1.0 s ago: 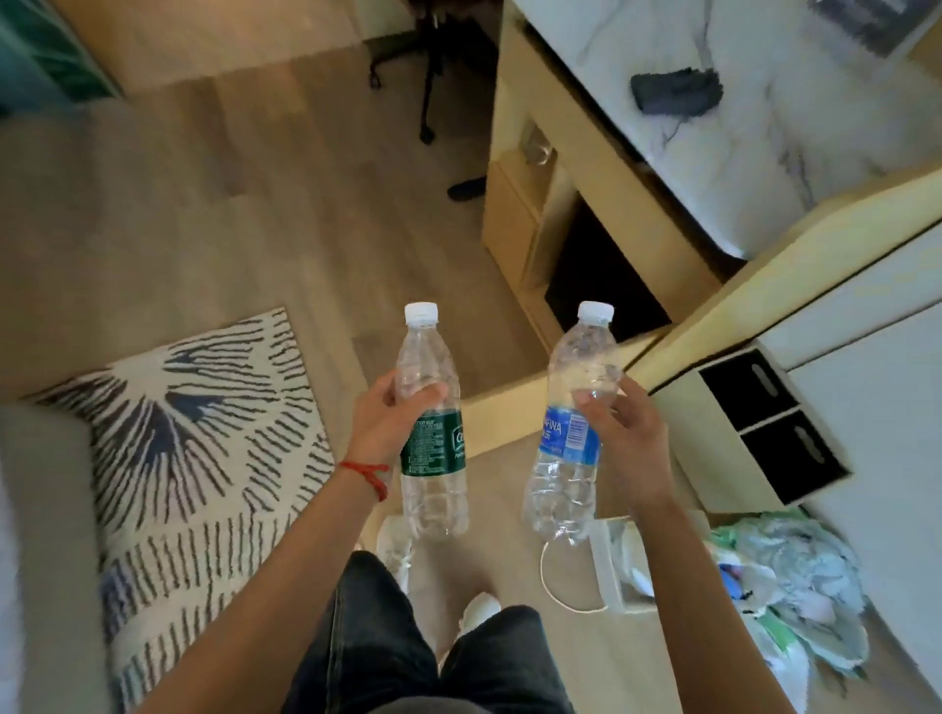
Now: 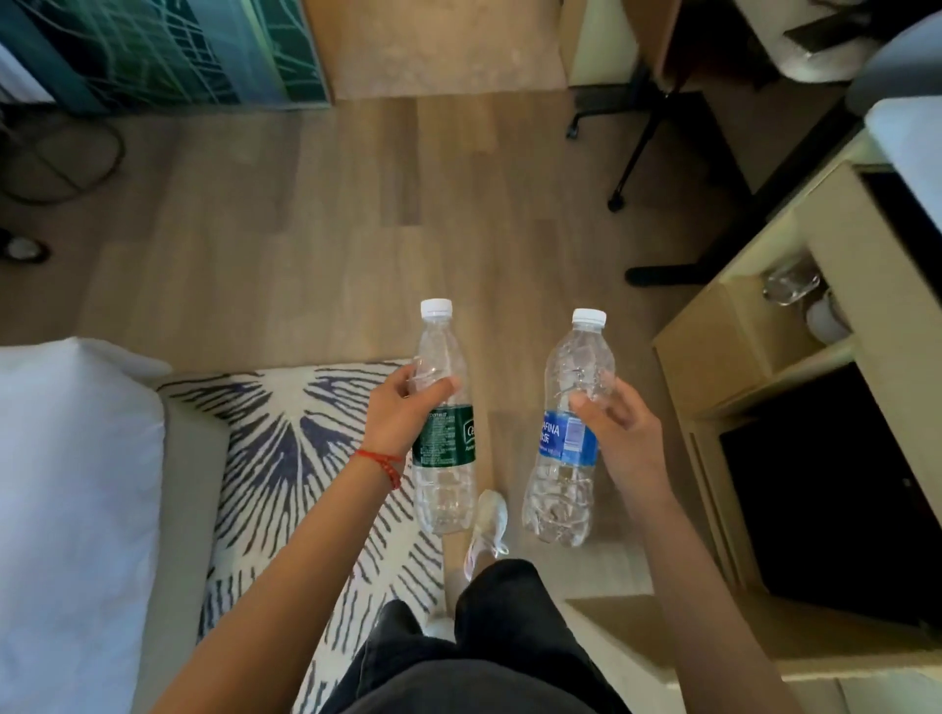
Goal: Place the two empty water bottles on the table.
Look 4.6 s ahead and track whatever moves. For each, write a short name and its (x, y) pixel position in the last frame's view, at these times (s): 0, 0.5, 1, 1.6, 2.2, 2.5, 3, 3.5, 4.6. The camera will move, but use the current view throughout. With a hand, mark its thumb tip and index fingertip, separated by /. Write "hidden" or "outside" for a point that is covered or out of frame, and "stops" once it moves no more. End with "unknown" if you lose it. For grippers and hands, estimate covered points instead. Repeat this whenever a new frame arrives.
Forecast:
clear water bottle with green label: (443, 421) (545, 264) (702, 243) (878, 346) outside outside outside outside outside
clear water bottle with blue label: (570, 431) (658, 277) (782, 305) (919, 471) outside outside outside outside outside
left hand: (456, 380)/(445, 368) (567, 231)/(556, 228) (753, 229)/(746, 224) outside outside outside outside outside outside
right hand: (569, 398)/(585, 371) (664, 246)/(682, 230) (819, 280)/(843, 292) outside outside outside outside outside outside

